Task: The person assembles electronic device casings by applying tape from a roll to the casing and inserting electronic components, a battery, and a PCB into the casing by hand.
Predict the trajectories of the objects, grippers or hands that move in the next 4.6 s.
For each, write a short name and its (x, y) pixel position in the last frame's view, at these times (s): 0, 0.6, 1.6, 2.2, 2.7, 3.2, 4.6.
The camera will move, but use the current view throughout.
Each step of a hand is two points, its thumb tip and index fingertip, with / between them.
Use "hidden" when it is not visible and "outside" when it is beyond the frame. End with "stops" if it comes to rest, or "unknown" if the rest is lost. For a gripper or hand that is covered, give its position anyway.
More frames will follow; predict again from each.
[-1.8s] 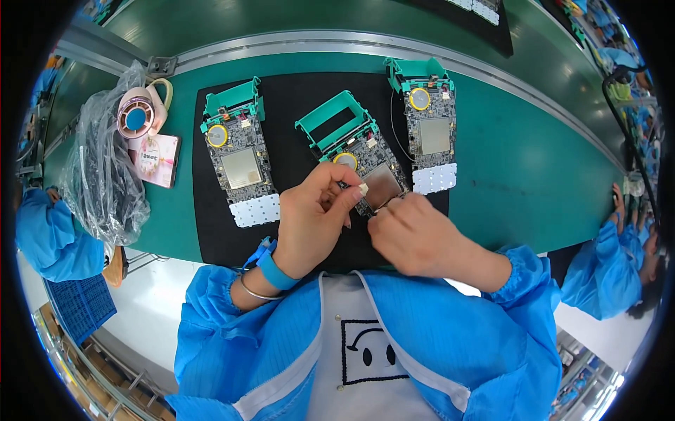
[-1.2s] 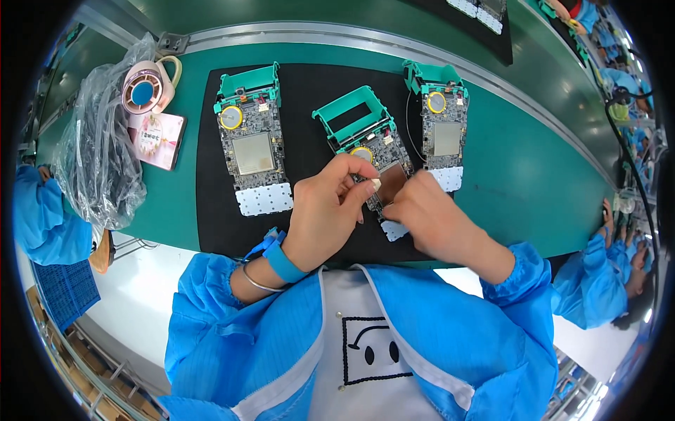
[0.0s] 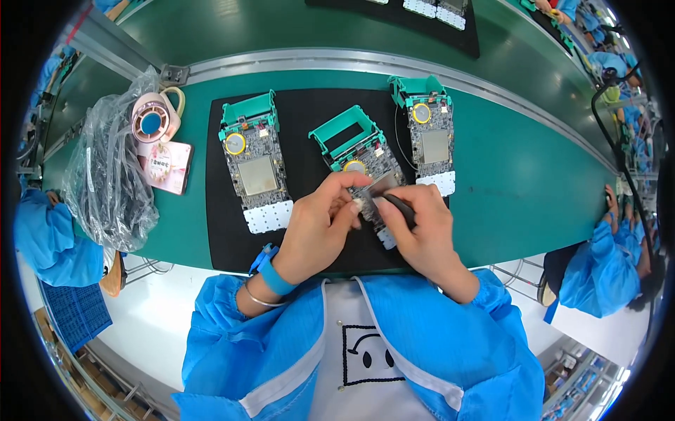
circuit board with green plastic housing: (366, 175) (306, 163) (273, 166) stops
circuit board with green plastic housing: (430, 133) (418, 146) (383, 163) (400, 169) (396, 191) (396, 194) (396, 203)
small black tool with pale pink edge: (397, 207) (432, 162) (418, 211) (439, 200) (419, 160) (415, 195) (412, 206)
left hand: (350, 207)/(362, 182) (354, 226)/(366, 187) (381, 206)/(371, 204) (378, 235)/(395, 207) (366, 206)/(392, 154) (367, 194)/(385, 162) (353, 198)/(381, 186)
right hand: (387, 205)/(396, 196) (430, 145)/(423, 150) (408, 208)/(413, 194) (403, 230)/(419, 191) (398, 194)/(399, 172) (409, 204)/(407, 175) (409, 213)/(410, 195)

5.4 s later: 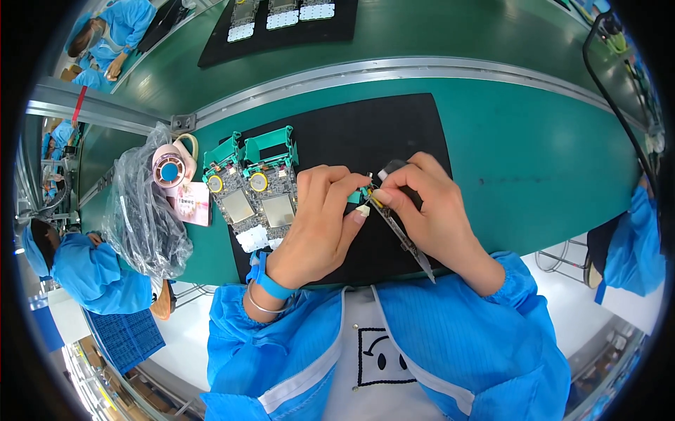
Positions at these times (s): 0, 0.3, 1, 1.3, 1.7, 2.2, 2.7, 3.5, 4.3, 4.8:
circuit board with green plastic housing: (384, 213) (388, 195) stops
small black tool with pale pink edge: (395, 175) (398, 191) (404, 205) (406, 198) (407, 198) (405, 201) (412, 205) (414, 211) (425, 208) (428, 211)
left hand: (352, 216)/(364, 183) (357, 223)/(363, 199) (362, 222)/(370, 238) (361, 222)/(371, 233) (362, 221)/(369, 239) (362, 222)/(369, 238) (364, 221)/(371, 235) (368, 221)/(371, 235) (379, 220)/(378, 241) (380, 219)/(377, 238)
right hand: (385, 199)/(392, 192) (383, 222)/(386, 211) (385, 228)/(388, 220) (385, 220)/(391, 214) (386, 218)/(392, 212) (385, 221)/(390, 214) (383, 224)/(382, 210) (395, 231)/(399, 222) (402, 229)/(408, 227) (403, 229)/(400, 215)

